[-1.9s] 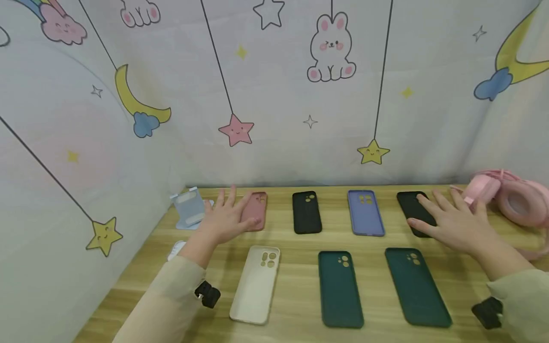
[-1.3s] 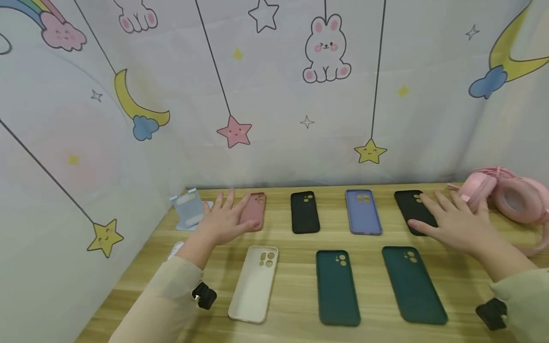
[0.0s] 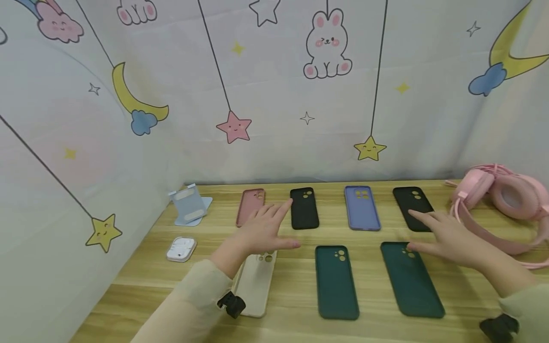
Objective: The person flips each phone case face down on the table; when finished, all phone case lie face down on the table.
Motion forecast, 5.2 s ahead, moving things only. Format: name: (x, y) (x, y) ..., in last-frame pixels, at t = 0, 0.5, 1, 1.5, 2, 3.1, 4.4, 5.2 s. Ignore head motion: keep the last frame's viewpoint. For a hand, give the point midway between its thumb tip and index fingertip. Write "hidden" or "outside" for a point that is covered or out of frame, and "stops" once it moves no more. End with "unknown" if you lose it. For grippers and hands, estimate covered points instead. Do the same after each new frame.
left hand: (291, 220) (329, 230) (360, 246) (379, 261) (384, 268) (390, 281) stops
right hand: (400, 227) (405, 241) (410, 250) (410, 261) (410, 269) (415, 277) stops

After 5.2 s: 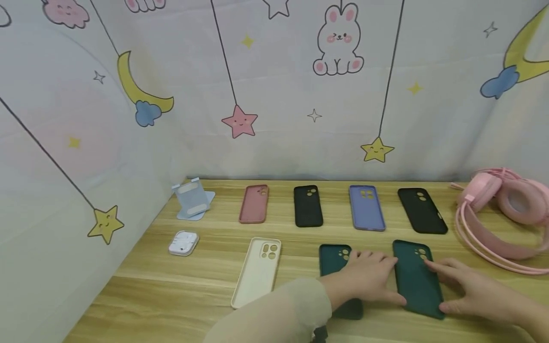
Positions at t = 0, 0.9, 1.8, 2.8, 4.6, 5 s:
left hand: (397, 279) (398, 274) (406, 263) (412, 275) (408, 285) (408, 286)
right hand: (421, 280) (421, 279) (410, 269) (418, 266) (430, 265) (433, 270)

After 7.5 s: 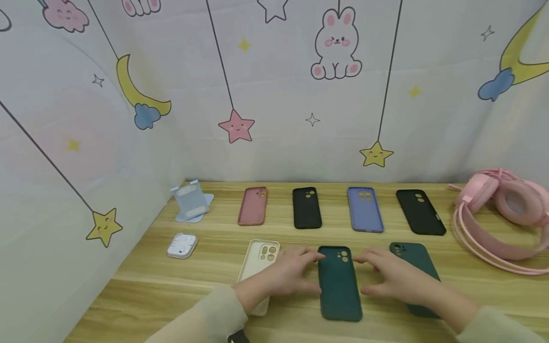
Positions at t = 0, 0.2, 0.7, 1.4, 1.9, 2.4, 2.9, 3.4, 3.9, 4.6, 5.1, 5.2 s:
left hand: (319, 271) (320, 274) (321, 273) (320, 272) (324, 264) (332, 262) (334, 254) (334, 261) (336, 268) (328, 271) (318, 282) (317, 283)
right hand: (349, 272) (343, 278) (342, 280) (341, 276) (341, 269) (340, 264) (339, 263) (335, 262) (347, 265) (348, 270) (341, 280) (341, 281)

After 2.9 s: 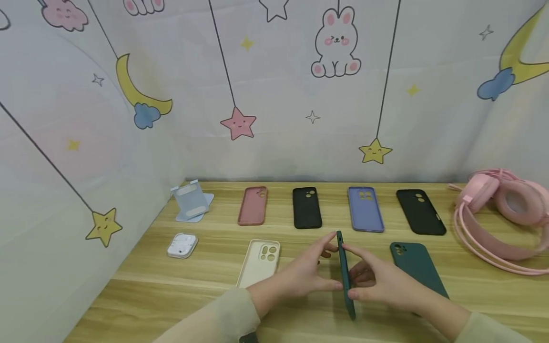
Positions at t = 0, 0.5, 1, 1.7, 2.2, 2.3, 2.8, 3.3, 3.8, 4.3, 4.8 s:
dark green phone case: (346, 274) (341, 275) (347, 276) (340, 276) (336, 282) stops
left hand: (334, 254) (334, 260) (336, 268) (328, 271) (319, 282) (317, 283) (289, 264) (265, 261) (245, 262) (241, 265) (241, 268)
right hand: (340, 263) (335, 262) (348, 264) (349, 270) (342, 280) (342, 281) (342, 270) (313, 258) (290, 262) (264, 271) (260, 276)

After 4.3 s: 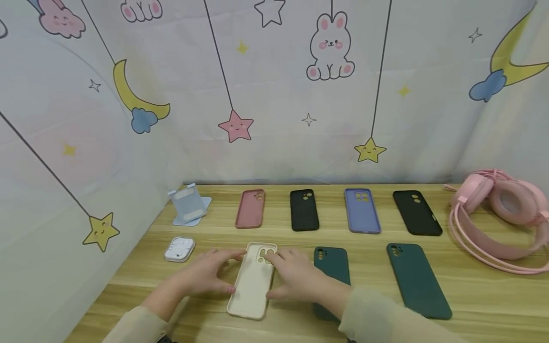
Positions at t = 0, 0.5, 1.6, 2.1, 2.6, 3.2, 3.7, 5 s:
cream phone case: (253, 281) (253, 281) (258, 277) (263, 276) (265, 274) (260, 273) (264, 276) (257, 281)
left hand: (238, 268) (239, 270) (245, 259) (251, 256) (253, 258) (254, 261) (258, 267) (247, 271)
right hand: (262, 273) (257, 279) (254, 267) (252, 265) (255, 261) (256, 260) (270, 268) (266, 281)

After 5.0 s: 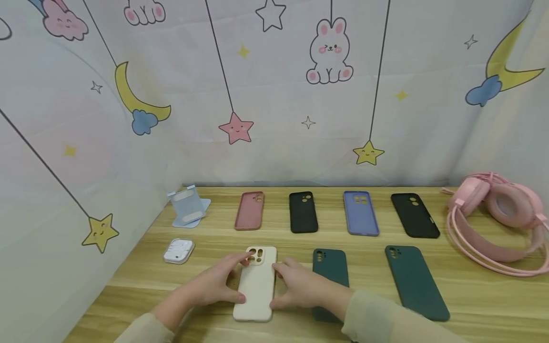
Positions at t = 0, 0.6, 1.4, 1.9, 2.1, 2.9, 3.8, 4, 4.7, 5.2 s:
left hand: (246, 272) (236, 246) (227, 218) (234, 210) (235, 209) (236, 212) (239, 216) (240, 216) (240, 215) (244, 212)
right hand: (265, 283) (271, 251) (270, 212) (263, 207) (255, 209) (254, 217) (253, 220) (254, 220) (254, 218) (253, 214)

